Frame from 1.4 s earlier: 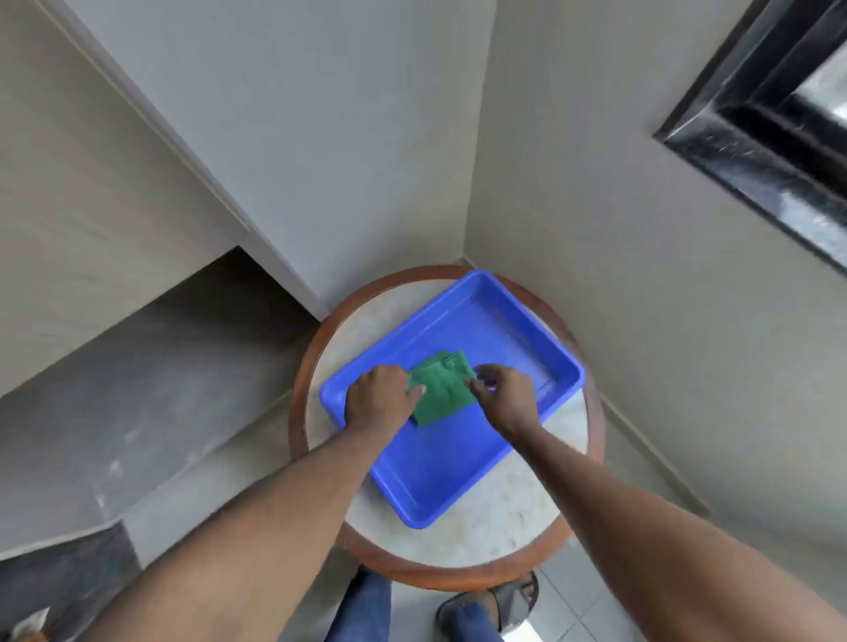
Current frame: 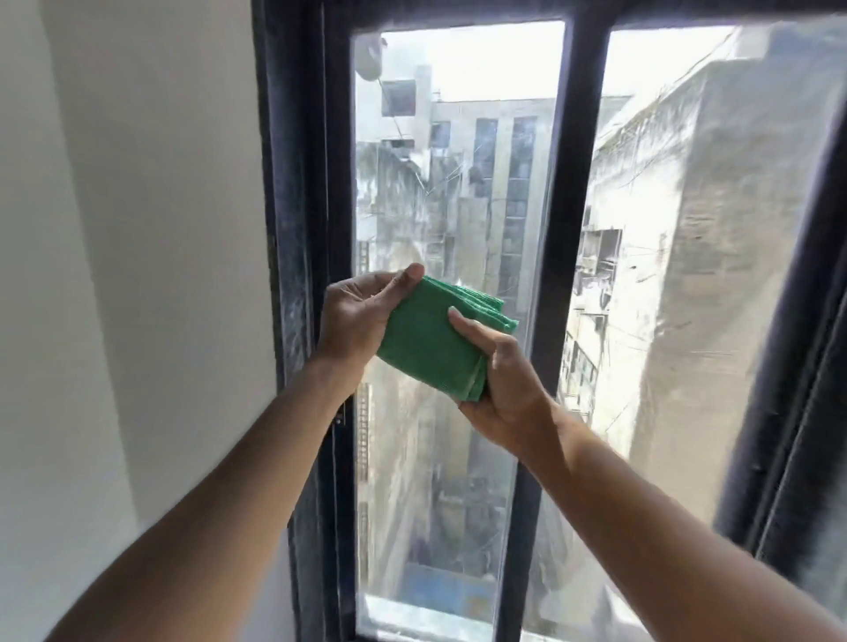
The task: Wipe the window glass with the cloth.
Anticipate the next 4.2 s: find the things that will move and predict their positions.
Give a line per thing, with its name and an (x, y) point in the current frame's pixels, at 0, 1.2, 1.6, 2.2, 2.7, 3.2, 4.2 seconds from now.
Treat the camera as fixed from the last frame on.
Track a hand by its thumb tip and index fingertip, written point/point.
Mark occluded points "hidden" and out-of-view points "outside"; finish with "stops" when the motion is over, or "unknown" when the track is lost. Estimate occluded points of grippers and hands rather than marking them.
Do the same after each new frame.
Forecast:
folded green cloth: (443, 338) (423, 328) (435, 342) (486, 309) (495, 344) (655, 238) (749, 203)
left hand: (417, 269)/(420, 284) (357, 277)/(341, 236) (355, 283)/(340, 240) (361, 288)/(339, 248) (409, 279)/(396, 236) (534, 266)/(538, 218) (556, 275)/(570, 231)
right hand: (447, 320)/(429, 307) (439, 353)/(414, 316) (439, 388)/(412, 346) (482, 342)/(475, 292) (505, 371)/(480, 344) (638, 270)/(661, 214) (679, 222)/(748, 196)

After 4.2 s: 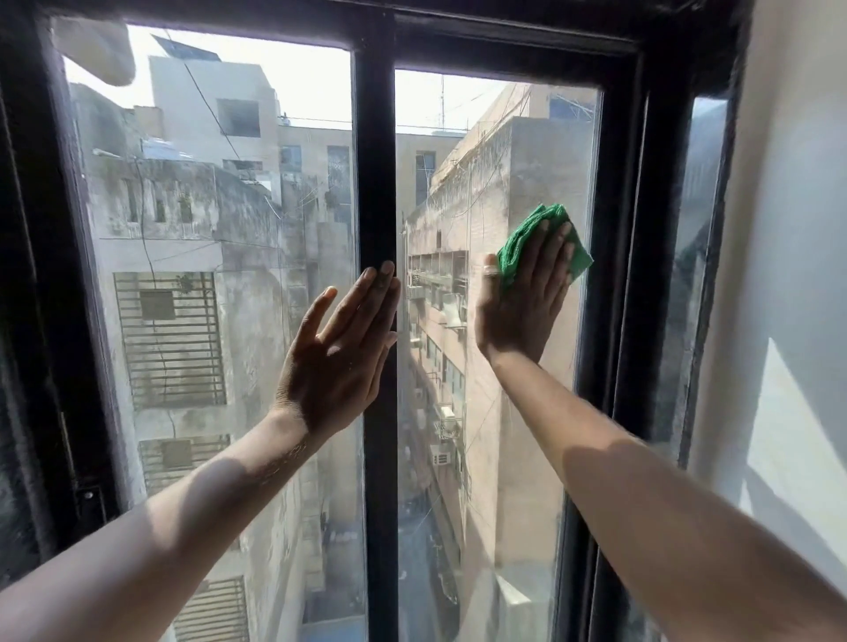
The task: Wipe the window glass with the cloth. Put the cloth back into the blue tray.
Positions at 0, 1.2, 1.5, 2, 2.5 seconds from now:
folded green cloth: (543, 244) (452, 372) (469, 338) (306, 531) outside
left hand: (376, 326)/(382, 277) (369, 321)/(384, 271) (405, 288)/(408, 296) (235, 455)/(224, 523) outside
right hand: (489, 262)/(541, 236) (453, 403)/(449, 361) (494, 304)/(479, 318) (346, 472)/(335, 500) outside

